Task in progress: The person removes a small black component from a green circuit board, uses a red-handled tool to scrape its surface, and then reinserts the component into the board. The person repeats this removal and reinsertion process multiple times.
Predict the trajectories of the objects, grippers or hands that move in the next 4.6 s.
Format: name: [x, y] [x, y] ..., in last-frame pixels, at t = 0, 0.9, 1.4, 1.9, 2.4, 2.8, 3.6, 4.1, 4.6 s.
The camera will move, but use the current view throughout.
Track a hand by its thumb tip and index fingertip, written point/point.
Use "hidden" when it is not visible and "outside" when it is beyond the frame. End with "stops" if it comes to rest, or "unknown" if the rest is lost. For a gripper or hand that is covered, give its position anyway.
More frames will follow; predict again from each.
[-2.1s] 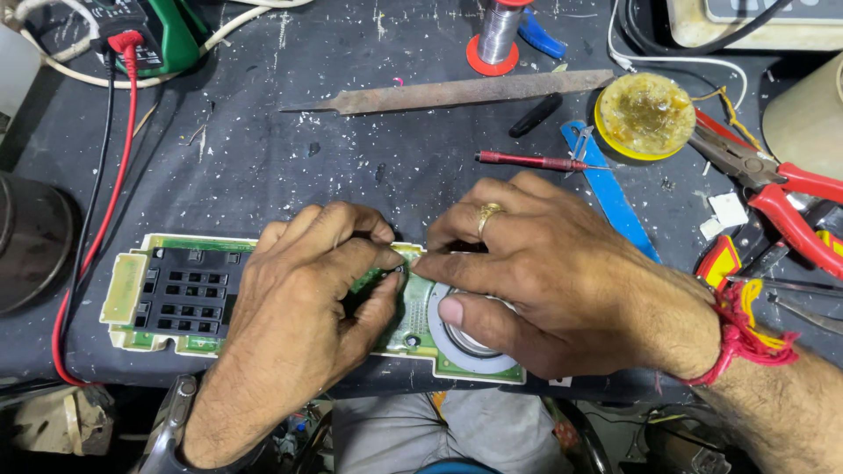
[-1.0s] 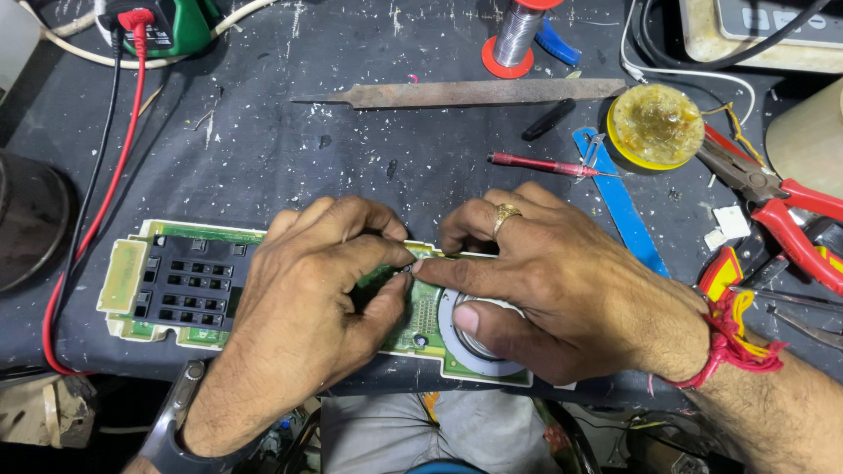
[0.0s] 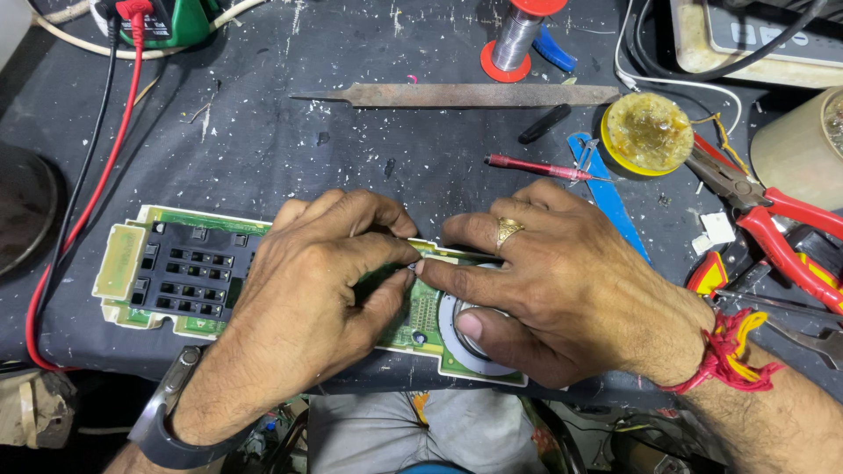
right hand: [468, 326]/[426, 274] [472, 316]/[424, 272] [477, 317]/[425, 267] [475, 319]/[425, 268] [475, 319]/[427, 268] [472, 321]/[427, 270] [482, 314]/[437, 264] [475, 312]/[441, 252] [469, 307]/[444, 236]

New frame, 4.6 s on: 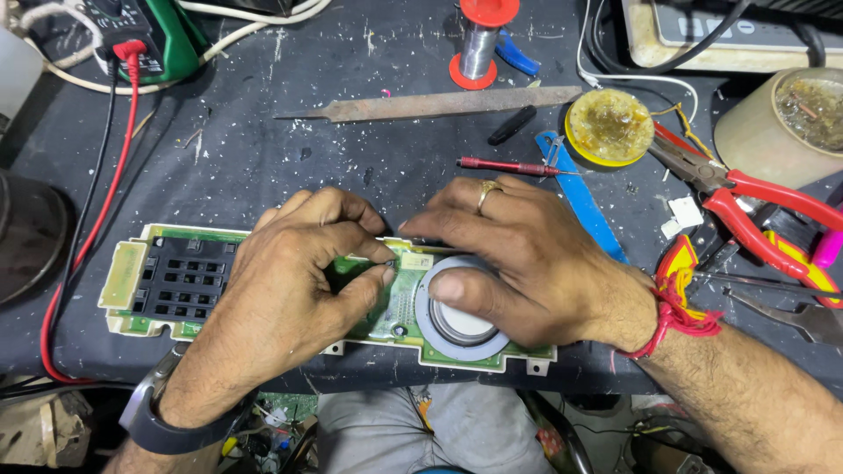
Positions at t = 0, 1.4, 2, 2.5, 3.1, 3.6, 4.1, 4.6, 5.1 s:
small black component: [391, 263] [468, 153] [467, 153] [465, 148] [473, 140] [477, 137] [481, 135] [487, 128] [471, 150]
red-handled precision tool: [511, 167] [511, 167] [511, 167] [511, 167] [511, 167] [511, 167] [511, 167] [511, 167] [517, 140]
left hand: [385, 277]/[381, 256] [458, 148]/[465, 174] [460, 148]/[462, 172] [457, 143]/[460, 166] [464, 137]/[473, 156] [465, 134]/[472, 156] [467, 134]/[470, 153] [463, 132]/[471, 128] [461, 140]/[477, 99]
right hand: [433, 288]/[412, 229] [475, 164]/[473, 141] [473, 165]/[468, 143] [468, 157]/[466, 137] [481, 153]/[473, 120] [486, 149]/[478, 122] [485, 147]/[483, 122] [498, 141]/[494, 119] [488, 164]/[489, 114]

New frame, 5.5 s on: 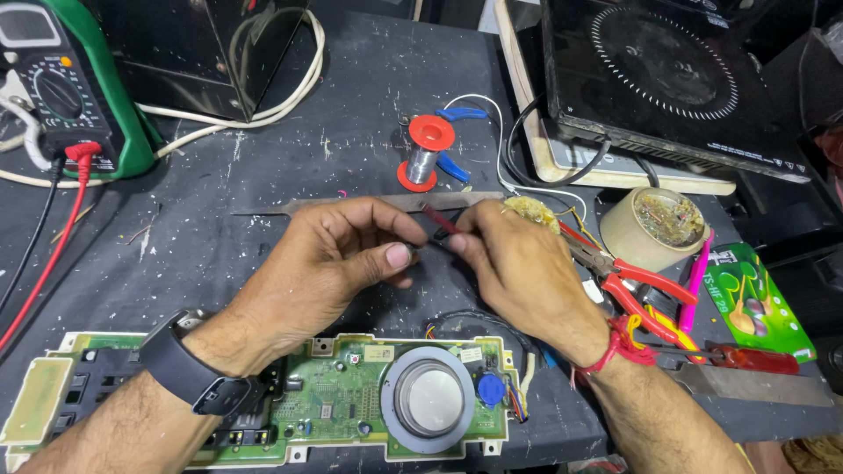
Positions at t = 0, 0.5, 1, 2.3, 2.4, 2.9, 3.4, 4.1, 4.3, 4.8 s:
red-handled precision tool: [450, 228] [523, 227] [513, 235] [516, 242] [514, 243] [514, 258] [510, 260] [509, 276] [512, 274] [525, 248]
left hand: [410, 253]/[422, 241] [412, 256]/[429, 208] stops
right hand: [455, 243]/[468, 235] [484, 243]/[496, 219] [470, 250]/[487, 227] [469, 257]/[484, 233] [464, 261]/[480, 235] [457, 273]/[481, 249] [458, 273]/[478, 247] [454, 282]/[474, 255] [456, 277]/[471, 255] [474, 260]/[489, 238]

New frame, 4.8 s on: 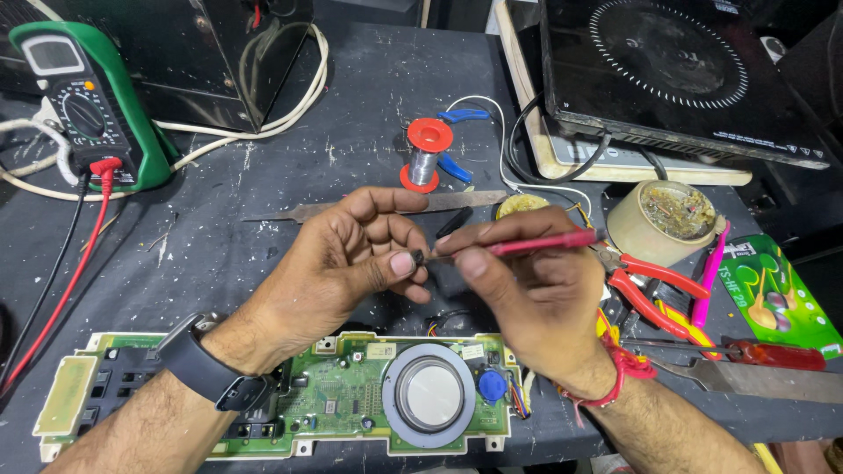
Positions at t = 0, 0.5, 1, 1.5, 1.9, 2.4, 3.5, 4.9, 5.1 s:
small black component: [418, 258] [415, 255] [415, 265] [413, 268] [415, 260] [420, 254] [422, 251] [355, 351] [355, 346]
red-handled precision tool: [524, 245] [451, 253] hidden hidden hidden hidden [427, 244] stops
green circuit board with dial: [283, 394] [283, 394] [283, 394] [283, 394] [283, 394] [283, 394] [283, 394] [293, 375] [289, 375]
left hand: [413, 258]/[430, 205] [409, 258]/[421, 187] [405, 268]/[416, 191] [404, 270]/[415, 192] [404, 255]/[408, 201] [400, 252]/[401, 200] [369, 239]/[355, 177] [46, 391]/[104, 370] [35, 400]/[95, 386]
right hand: [474, 259]/[488, 236] [445, 266]/[462, 240] [419, 284]/[415, 248] [421, 282]/[417, 254] [420, 272]/[419, 253] [417, 269]/[418, 243] [431, 264]/[430, 250] [362, 355]/[358, 341] [362, 351]/[357, 338]

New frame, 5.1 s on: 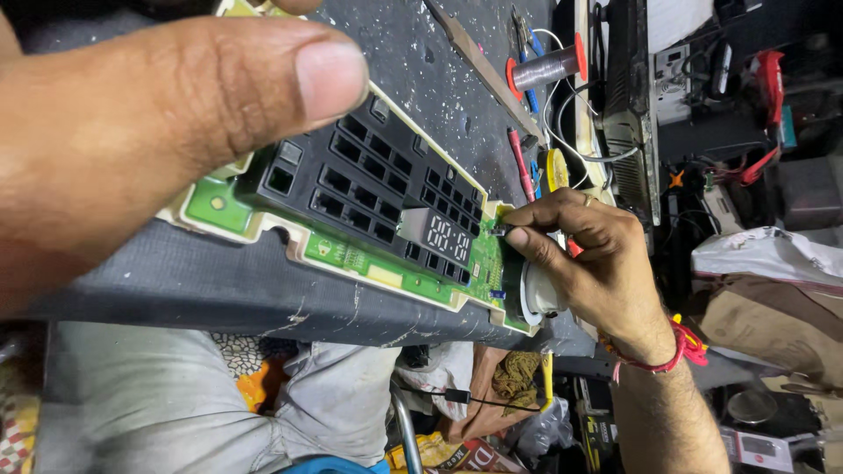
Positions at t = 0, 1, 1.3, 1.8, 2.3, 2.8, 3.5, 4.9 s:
left hand: [314, 78]/[300, 105] [348, 85]/[305, 55] [340, 75]/[289, 35] [347, 93]/[285, 58] [333, 102]/[283, 24] [352, 84]/[291, 4] [336, 90]/[288, 21] [341, 93]/[297, 9]
right hand: [514, 239]/[509, 225] [506, 242]/[507, 229] [503, 242]/[504, 226] [507, 241]/[504, 219] [509, 245]/[505, 225] [513, 245]/[510, 220] [513, 237]/[511, 222] [525, 256]/[519, 230]

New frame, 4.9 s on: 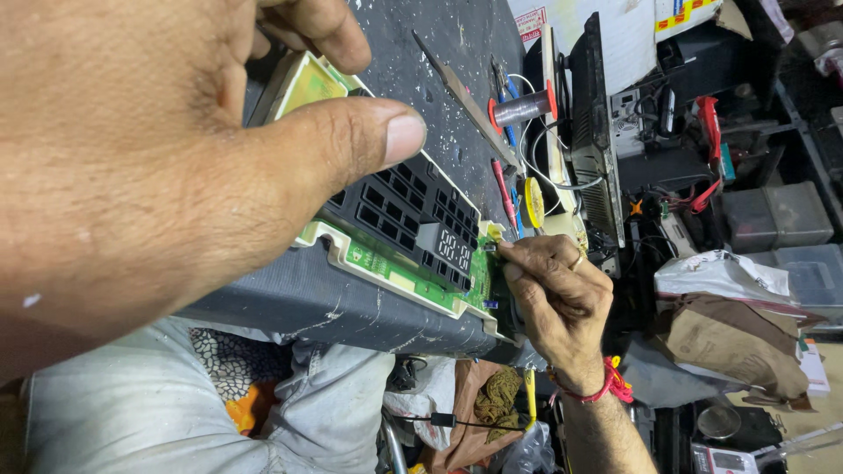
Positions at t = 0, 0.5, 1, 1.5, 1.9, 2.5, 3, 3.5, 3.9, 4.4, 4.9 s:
green circuit board with dial: [444, 237] [445, 237] [442, 234] [440, 232] [439, 235] [435, 232] [441, 234] [412, 246] [419, 260] [419, 260] [425, 244]
left hand: [390, 140]/[348, 73] [385, 145]/[332, 68] [383, 137]/[336, 66] [378, 131]/[335, 68] [379, 136]/[334, 84] [380, 130]/[339, 80] [357, 139]/outside [287, 91]/outside [383, 148]/[351, 39] [505, 364]/[519, 255] [508, 327]/[504, 225]
right hand: [511, 270]/[506, 247] [514, 271]/[506, 246] [515, 266]/[510, 243] [505, 260]/[526, 225] [501, 255]/[524, 230] [499, 250]/[533, 225] [514, 255]/[546, 217] [540, 323]/[557, 277] [545, 265]/[547, 246] [545, 291]/[543, 258] [519, 339]/[541, 258]

